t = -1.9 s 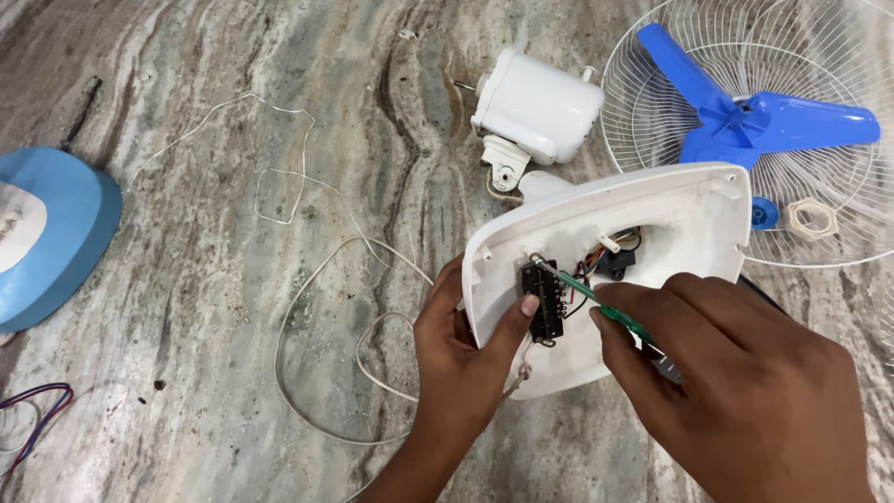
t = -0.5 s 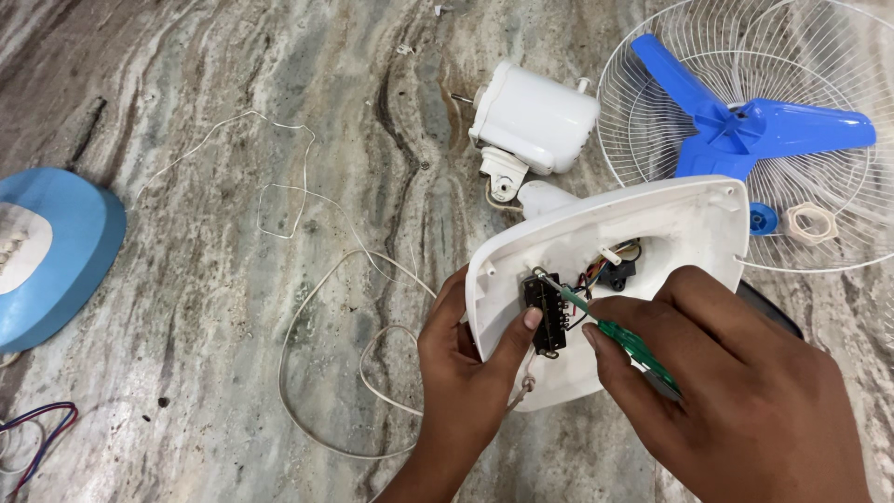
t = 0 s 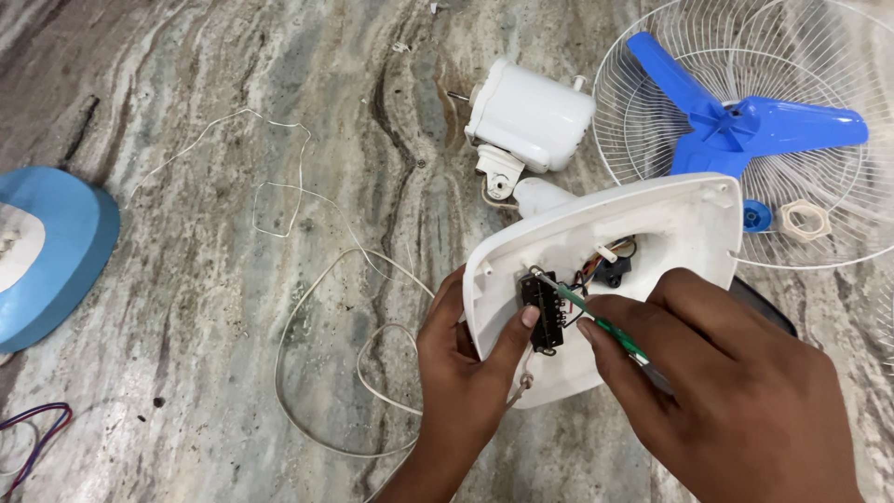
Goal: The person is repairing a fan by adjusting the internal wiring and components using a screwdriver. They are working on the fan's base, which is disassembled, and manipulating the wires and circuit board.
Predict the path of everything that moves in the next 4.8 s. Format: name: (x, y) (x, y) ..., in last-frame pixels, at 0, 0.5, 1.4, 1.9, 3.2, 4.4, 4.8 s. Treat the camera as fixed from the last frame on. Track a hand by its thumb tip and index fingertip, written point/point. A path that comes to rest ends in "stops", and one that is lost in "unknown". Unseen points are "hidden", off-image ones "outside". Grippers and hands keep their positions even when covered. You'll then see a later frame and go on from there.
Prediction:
right hand: (602, 342)/(611, 310) (609, 338)/(623, 298) (610, 344)/(629, 306) (605, 333)/(629, 322) (590, 345)/(617, 309) (589, 339)/(603, 324) (589, 340)/(599, 309)

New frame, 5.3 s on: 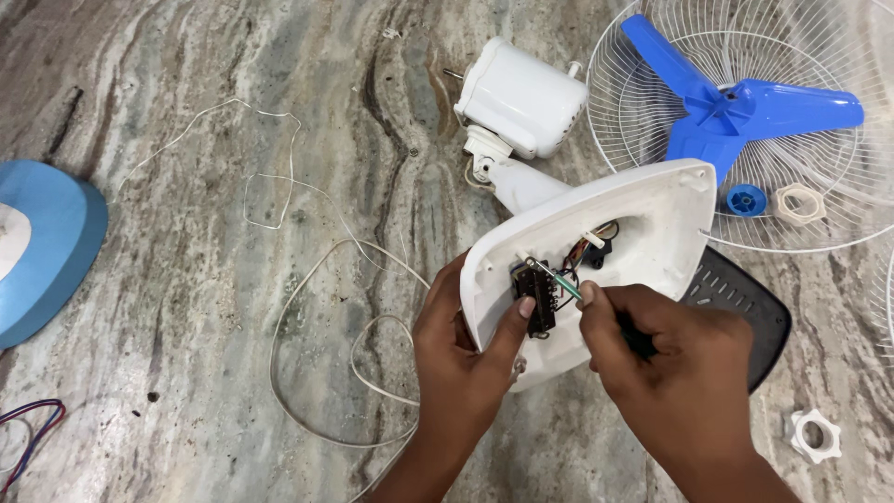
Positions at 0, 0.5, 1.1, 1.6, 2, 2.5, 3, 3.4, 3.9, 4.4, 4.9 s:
white fan base with motor: (585, 265) (579, 260) (581, 265) (583, 262) (586, 263) (572, 264) (570, 267) (569, 260) stops
green screwdriver: (603, 310) (618, 295) (607, 305) (603, 302) (584, 297) (586, 303) (594, 308) (587, 298) (601, 298) (595, 304) (591, 301)
left hand: (522, 302)/(493, 251) (516, 295)/(482, 241) (518, 297)/(486, 245) (519, 296)/(489, 242) (524, 299)/(492, 243) (522, 302)/(495, 252) (522, 301)/(503, 257) (518, 295)/(492, 246) (514, 295)/(492, 250) (511, 296)/(486, 259) (509, 293)/(484, 269)
right hand: (586, 301)/(591, 295) (598, 304)/(609, 278) (584, 309)/(597, 282) (581, 310)/(592, 285) (582, 320)/(592, 292) (581, 312)/(579, 291) (580, 311)/(571, 300) (576, 297)/(564, 299) (589, 309)/(587, 277) (580, 313)/(576, 281) (578, 312)/(573, 277)

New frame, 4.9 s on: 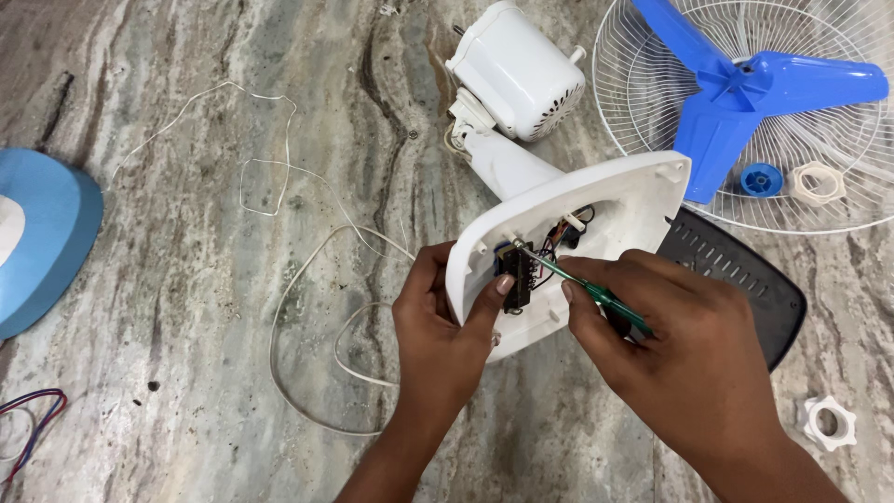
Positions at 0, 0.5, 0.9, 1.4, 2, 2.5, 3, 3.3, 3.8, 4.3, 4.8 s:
white fan base with motor: (563, 243) (543, 224) (509, 186) (498, 182) (519, 197) (518, 194) (507, 188) (511, 186) (509, 187) (533, 196) (576, 238)
green screwdriver: (590, 288) (624, 271) (652, 246) (649, 244) (644, 247) (643, 246) (636, 247) (639, 246) (635, 245) (632, 251) (607, 278)
left hand: (505, 280)/(480, 254) (467, 254)/(445, 232) (385, 227)/(388, 201) (374, 236)/(362, 212) (385, 233)/(377, 205) (381, 238)/(369, 211) (374, 243)/(400, 230) (372, 240)/(394, 226) (378, 241)/(410, 228) (437, 243)/(434, 219) (478, 263)/(484, 248)
right hand: (575, 299)/(571, 262) (600, 275)/(600, 240) (635, 247)/(631, 217) (633, 244)/(633, 220) (627, 251)/(625, 224) (622, 249)/(624, 224) (618, 252)/(619, 227) (620, 251)/(619, 225) (619, 250)/(618, 224) (610, 259)/(613, 227) (589, 281)/(597, 257)

